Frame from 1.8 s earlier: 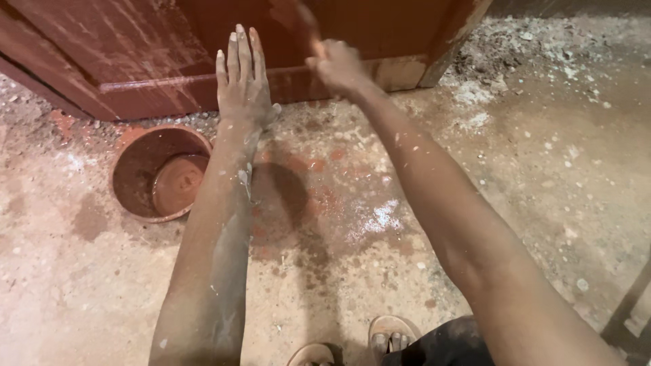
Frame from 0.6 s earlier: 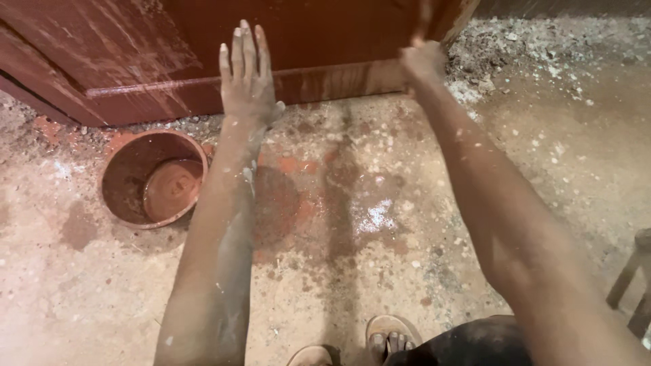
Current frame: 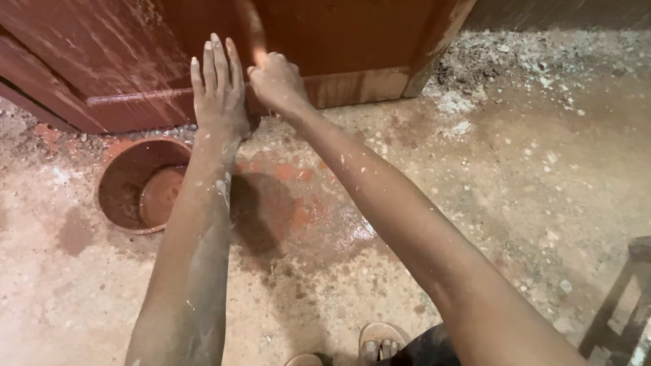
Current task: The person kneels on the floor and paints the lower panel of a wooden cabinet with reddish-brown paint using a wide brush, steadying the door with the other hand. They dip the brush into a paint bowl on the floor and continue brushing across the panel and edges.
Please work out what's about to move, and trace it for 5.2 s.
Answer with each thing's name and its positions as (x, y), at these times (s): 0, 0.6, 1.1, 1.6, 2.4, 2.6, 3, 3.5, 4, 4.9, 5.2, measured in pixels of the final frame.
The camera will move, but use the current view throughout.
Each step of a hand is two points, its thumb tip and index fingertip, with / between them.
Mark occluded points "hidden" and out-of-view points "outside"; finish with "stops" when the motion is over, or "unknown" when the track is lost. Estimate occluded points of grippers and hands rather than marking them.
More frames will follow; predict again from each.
wide paintbrush with orange handle: (255, 37) (445, 25) (248, 26) (436, 40) (412, 38) (447, 35) (251, 26) (452, 23) (376, 13) (334, 13) (322, 99)
left hand: (242, 101)/(227, 30) (271, 112)/(237, 36) (256, 106)/(225, 32) (268, 109)/(235, 34) (270, 113)/(236, 37) (274, 112)/(240, 35) (257, 91)/(221, 18) (269, 100)/(235, 28) (281, 108)/(254, 36) (292, 109)/(263, 35) (285, 107)/(260, 34)
right hand: (256, 70)/(260, 76) (422, 48)/(419, 53) (262, 57)/(266, 64) (421, 61)/(419, 74) (405, 66)/(395, 74) (429, 55)/(421, 59) (263, 62)/(265, 69) (437, 35)/(431, 38) (372, 33)/(382, 25) (325, 43)/(344, 35) (328, 110)/(331, 119)

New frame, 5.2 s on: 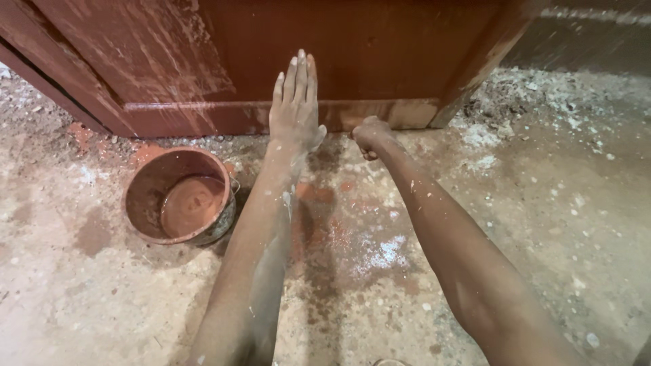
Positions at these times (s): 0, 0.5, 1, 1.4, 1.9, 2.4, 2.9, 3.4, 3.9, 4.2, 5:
wide paintbrush with orange handle: (353, 122) (366, 36) (354, 111) (381, 24) (345, 109) (373, 29) (336, 127) (365, 27) (333, 121) (350, 50) (350, 63)
left hand: (320, 126)/(307, 58) (314, 125)/(306, 60) (316, 129)/(309, 67) (316, 126)/(309, 66) (318, 131)/(311, 65) (305, 123)/(307, 64) (317, 128)/(310, 64) (307, 121)/(309, 61) (311, 124)/(310, 59) (308, 125)/(308, 60) (304, 122)/(310, 61)
right hand: (358, 133)/(360, 141) (356, 65)/(377, 51) (356, 120)/(360, 124) (362, 52)/(387, 47) (349, 129)/(346, 122) (356, 50)/(381, 49) (341, 139)/(342, 145) (348, 52)/(373, 49) (336, 129)/(340, 140) (340, 78)/(361, 75) (343, 89)/(349, 90)

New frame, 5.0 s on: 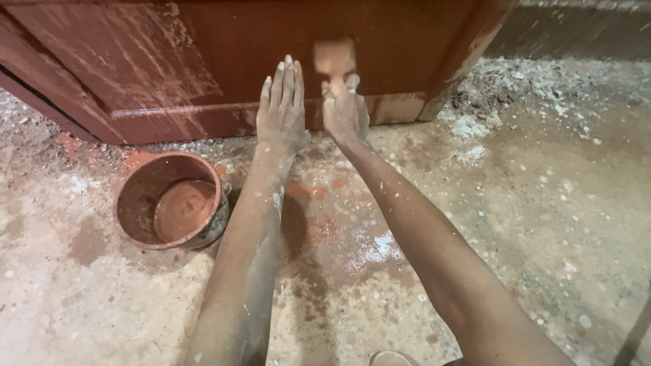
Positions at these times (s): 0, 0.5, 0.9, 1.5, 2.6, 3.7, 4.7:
wide paintbrush with orange handle: (335, 63) (345, 49) (328, 79) (325, 92) (325, 105) (325, 96) (337, 73)
left hand: (292, 123)/(295, 63) (299, 126)/(292, 65) (297, 123)/(294, 62) (298, 123)/(293, 61) (296, 121)/(291, 61) (296, 123)/(292, 61) (306, 126)/(292, 60)
right hand: (329, 89)/(335, 89) (342, 82)/(351, 86) (323, 100)/(330, 96) (323, 112)/(328, 112) (328, 116)/(328, 114) (327, 111)/(334, 120) (332, 97)/(347, 97)

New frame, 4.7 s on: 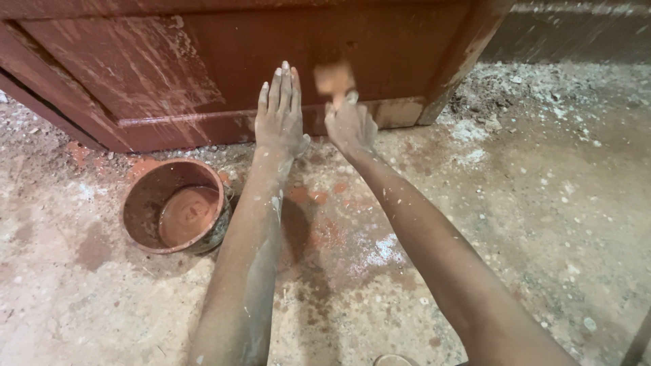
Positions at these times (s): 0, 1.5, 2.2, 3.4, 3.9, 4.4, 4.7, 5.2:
wide paintbrush with orange handle: (335, 81) (447, 83) (389, 71) (462, 54) (292, 81) (441, 70) (345, 71) (396, 59)
left hand: (306, 133)/(291, 69) (295, 131)/(285, 69) (284, 130)/(270, 70) (292, 128)/(273, 64) (283, 128)/(268, 66) (287, 132)/(269, 71) (280, 125)/(271, 66) (287, 133)/(270, 68)
right hand: (330, 104)/(345, 104) (428, 99)/(423, 108) (385, 98)/(382, 105) (437, 74)/(442, 73) (307, 103)/(315, 104) (419, 96)/(420, 102) (344, 104)/(347, 103) (393, 89)/(394, 90)

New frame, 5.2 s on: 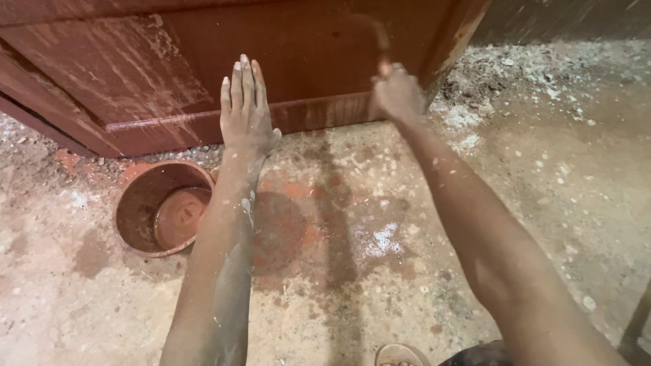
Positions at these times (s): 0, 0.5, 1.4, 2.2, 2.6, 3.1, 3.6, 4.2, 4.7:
wide paintbrush with orange handle: (382, 47) (349, 37) (414, 55) (416, 53) (334, 63) (373, 53) (378, 55) (330, 53) (380, 54)
right hand: (381, 78)/(382, 79) (346, 78)/(347, 77) (397, 90)/(402, 79) (399, 83)/(402, 88) (340, 97)/(339, 82) (372, 82)/(373, 82) (367, 84)/(371, 85) (330, 81)/(333, 69) (367, 86)/(368, 90)

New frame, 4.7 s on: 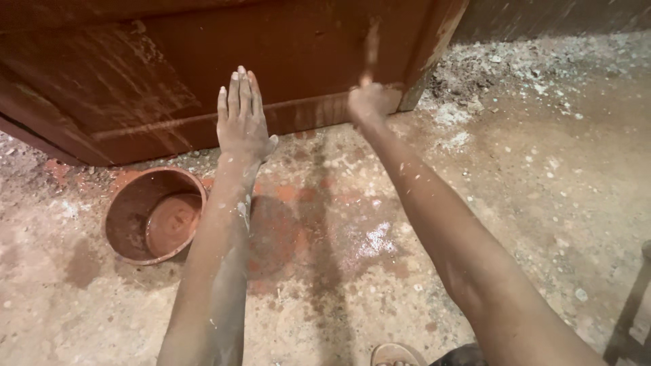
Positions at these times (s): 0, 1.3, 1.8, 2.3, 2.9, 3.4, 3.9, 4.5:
wide paintbrush with orange handle: (370, 57) (283, 69) (403, 45) (312, 67) (381, 44) (330, 47) (362, 43) (315, 54)
left hand: (276, 137)/(247, 74) (268, 136)/(249, 74) (276, 138)/(247, 74) (277, 137)/(247, 73) (268, 123)/(246, 68) (267, 121)/(245, 65) (275, 131)/(245, 69) (280, 133)/(256, 71)
right hand: (358, 88)/(359, 92) (292, 98)/(298, 97) (394, 79)/(400, 76) (314, 99)/(319, 95) (374, 79)/(378, 68) (324, 82)/(329, 78) (353, 74)/(360, 65) (315, 89)/(323, 88)

